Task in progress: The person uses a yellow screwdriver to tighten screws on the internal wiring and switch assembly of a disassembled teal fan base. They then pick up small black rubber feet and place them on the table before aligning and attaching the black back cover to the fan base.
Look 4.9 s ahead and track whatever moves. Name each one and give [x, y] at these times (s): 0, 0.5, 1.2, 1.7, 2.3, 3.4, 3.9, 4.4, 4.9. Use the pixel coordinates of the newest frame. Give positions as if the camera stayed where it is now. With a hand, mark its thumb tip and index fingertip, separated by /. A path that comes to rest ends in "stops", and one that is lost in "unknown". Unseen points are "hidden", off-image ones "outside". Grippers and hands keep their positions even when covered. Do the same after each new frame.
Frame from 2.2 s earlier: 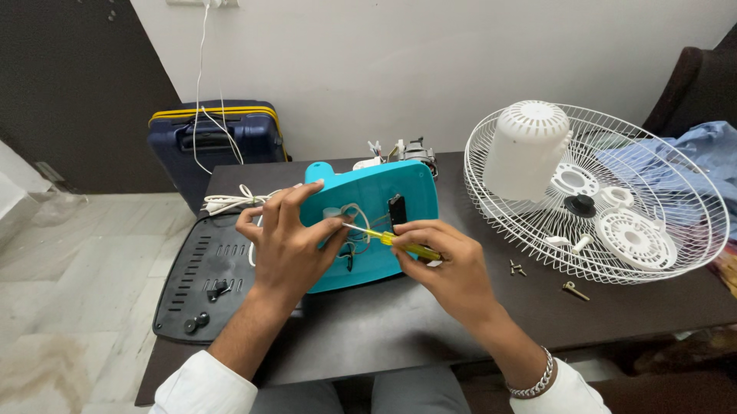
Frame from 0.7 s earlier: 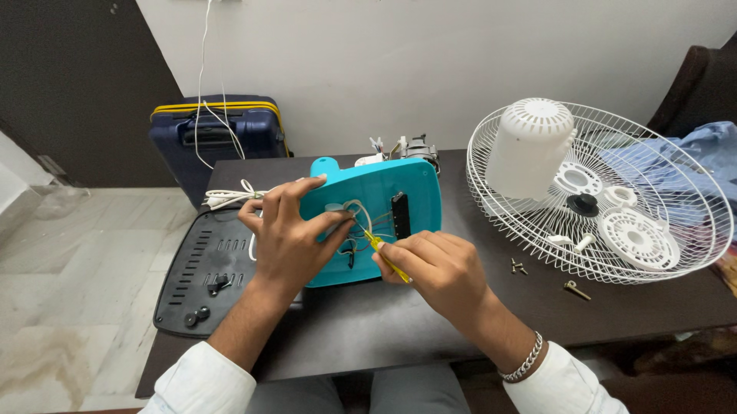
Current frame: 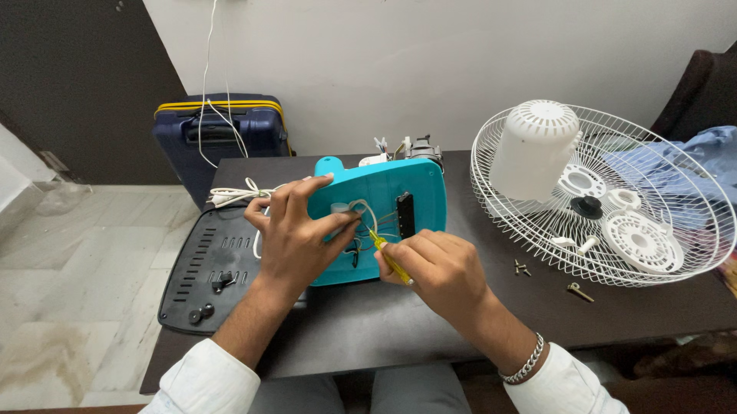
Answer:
yellow screwdriver: [386, 251] [385, 252] [374, 236] [370, 240] [383, 244] [368, 245] [367, 255] [386, 252] [384, 239]
left hand: [357, 228]/[345, 224] [359, 228]/[346, 224] [361, 227]/[351, 226] [360, 222]/[351, 224] [361, 225]/[351, 224] [358, 225]/[346, 216] [356, 224]/[343, 216] [349, 227]/[346, 199] [351, 229]/[344, 179]
right hand: [376, 254]/[389, 252] [376, 258]/[387, 255] [360, 255]/[372, 243] [366, 272]/[357, 267] [375, 277]/[369, 254] [367, 282]/[361, 285] [354, 291]/[367, 281] [386, 272]/[394, 255] [382, 255]/[383, 224]

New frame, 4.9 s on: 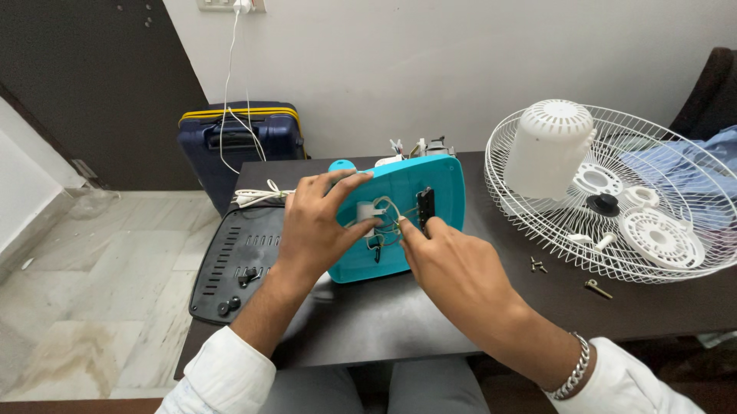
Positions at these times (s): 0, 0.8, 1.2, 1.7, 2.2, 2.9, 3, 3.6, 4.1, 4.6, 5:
left hand: [374, 223]/[367, 175] [388, 224]/[384, 203] [382, 218]/[384, 215] [380, 218]/[384, 212] [376, 217]/[383, 209] [384, 216]/[378, 206] [385, 215]/[378, 205] [385, 220]/[383, 211] stops
right hand: [405, 248]/[405, 218] [405, 234]/[419, 229] [379, 257]/[397, 236] [415, 271]/[384, 268] [398, 268]/[392, 266] [411, 259]/[399, 248] [411, 256]/[400, 244] [407, 256]/[401, 250] [411, 258]/[399, 256] [402, 259]/[406, 257] [408, 268]/[412, 259]

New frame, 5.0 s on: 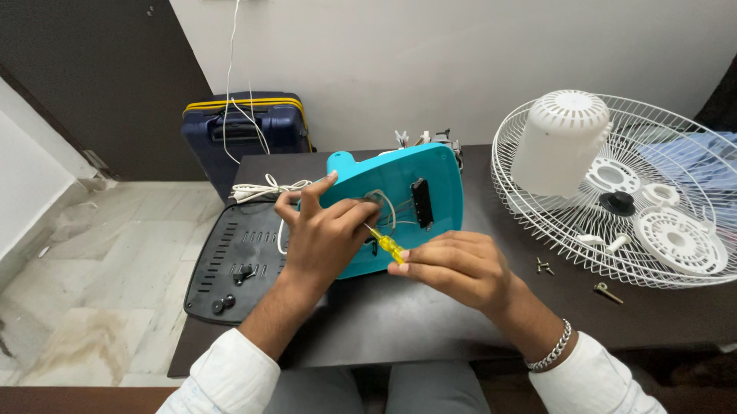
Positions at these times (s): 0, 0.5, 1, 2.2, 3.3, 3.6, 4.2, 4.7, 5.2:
yellow screwdriver: [388, 245] [408, 262] [416, 268] [406, 252] [404, 251] [400, 252] [403, 258] [402, 238] [389, 232]
right hand: [398, 274]/[402, 265] [431, 282]/[435, 278] [414, 284]/[415, 270] [396, 260]/[395, 246] [393, 249]/[393, 239] [393, 256]/[398, 242] [397, 257]/[392, 232] [407, 265]/[412, 251] [395, 269]/[374, 251]

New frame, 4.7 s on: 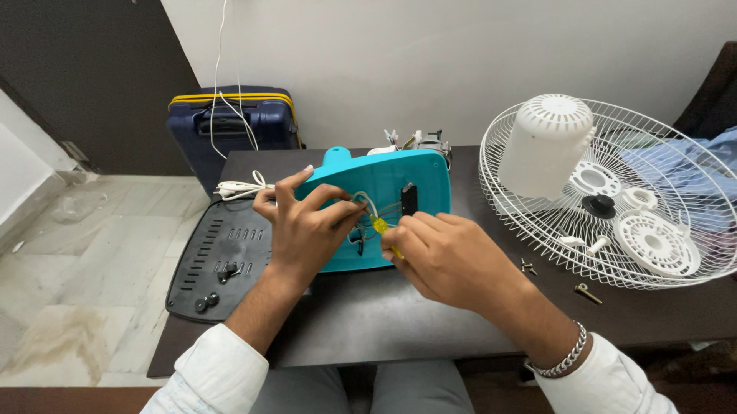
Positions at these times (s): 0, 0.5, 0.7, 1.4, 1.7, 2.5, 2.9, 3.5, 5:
yellow screwdriver: [385, 232] [371, 226] [375, 223] [391, 219] [403, 224] [407, 242] [399, 236] [413, 237] [397, 227]
left hand: [364, 215]/[353, 211] [363, 214]/[351, 205] [362, 210]/[351, 192] [343, 188]/[348, 160] [361, 191]/[362, 170] [357, 187]/[360, 168] [356, 187]/[360, 170] [360, 186]/[360, 171] [354, 190]/[355, 175]
right hand: [389, 259]/[394, 245] [377, 263]/[356, 245] [376, 268]/[366, 254] [402, 240]/[403, 215] [406, 236]/[412, 206] [402, 251]/[400, 227] [400, 249]/[404, 226] [407, 246]/[419, 229] [415, 245]/[406, 216]

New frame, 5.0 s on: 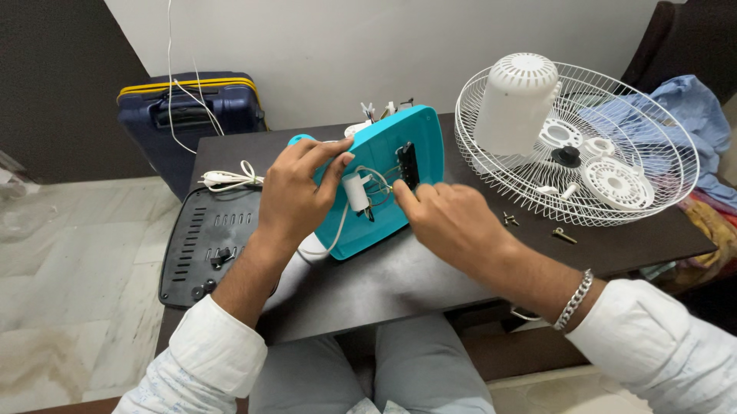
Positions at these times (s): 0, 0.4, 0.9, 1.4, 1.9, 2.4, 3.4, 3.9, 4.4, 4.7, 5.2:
yellow screwdriver: [393, 190] [394, 194] [389, 185] [382, 186] [397, 194] [390, 193] [450, 220] [479, 223] [478, 218] stops
left hand: [350, 155]/[349, 140] [346, 158]/[348, 141] [341, 155]/[341, 138] [341, 158]/[342, 141] [341, 159]/[341, 141] [341, 160]/[341, 143] [339, 154]/[343, 134] [347, 221]/[343, 172] [340, 221]/[332, 179] [241, 187]/[215, 162] [171, 248]/[170, 248]
right hand: [412, 205]/[400, 179] [393, 197]/[387, 200] [420, 208]/[396, 177] [406, 209]/[389, 180] [392, 200]/[398, 191] [394, 198]/[395, 197] [460, 229]/[433, 219] [474, 244]/[479, 225] [437, 225]/[444, 207] [398, 224]/[402, 211] [326, 258]/[337, 252]

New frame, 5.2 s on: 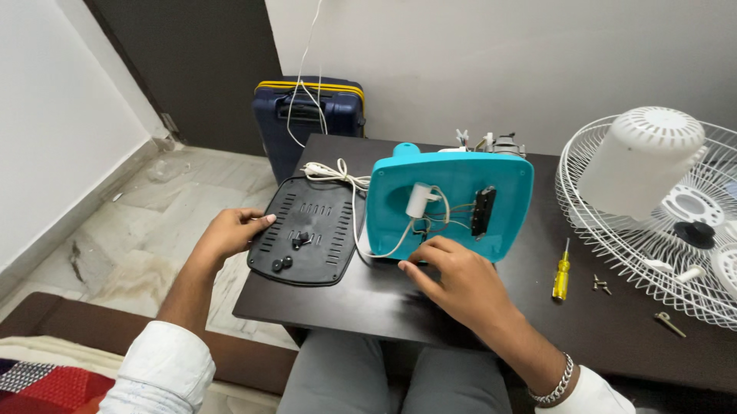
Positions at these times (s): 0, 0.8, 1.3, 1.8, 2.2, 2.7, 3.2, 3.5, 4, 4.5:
black back cover: [305, 230] [317, 238] stops
small black rubber foot: [304, 237] [304, 237] [318, 246] [337, 234] [426, 247] [493, 256] [518, 258] [520, 265] [520, 266] [513, 251]
left hand: [272, 220]/[270, 219] [309, 243]/[310, 227] [315, 243]/[317, 234] [332, 229]/[340, 223] [417, 253]/[424, 236] [476, 261]/[484, 246] [501, 262]/[510, 248] [506, 272]/[511, 256] [503, 273]/[509, 257] [503, 260]/[513, 244]
right hand: [405, 268]/[415, 267] [344, 260]/[343, 249] [325, 254]/[326, 246] [355, 244]/[355, 235] [436, 257]/[430, 249] [497, 266]/[492, 255] [508, 265]/[515, 261] [518, 270]/[517, 262] [521, 271]/[521, 264] [511, 256]/[507, 237]

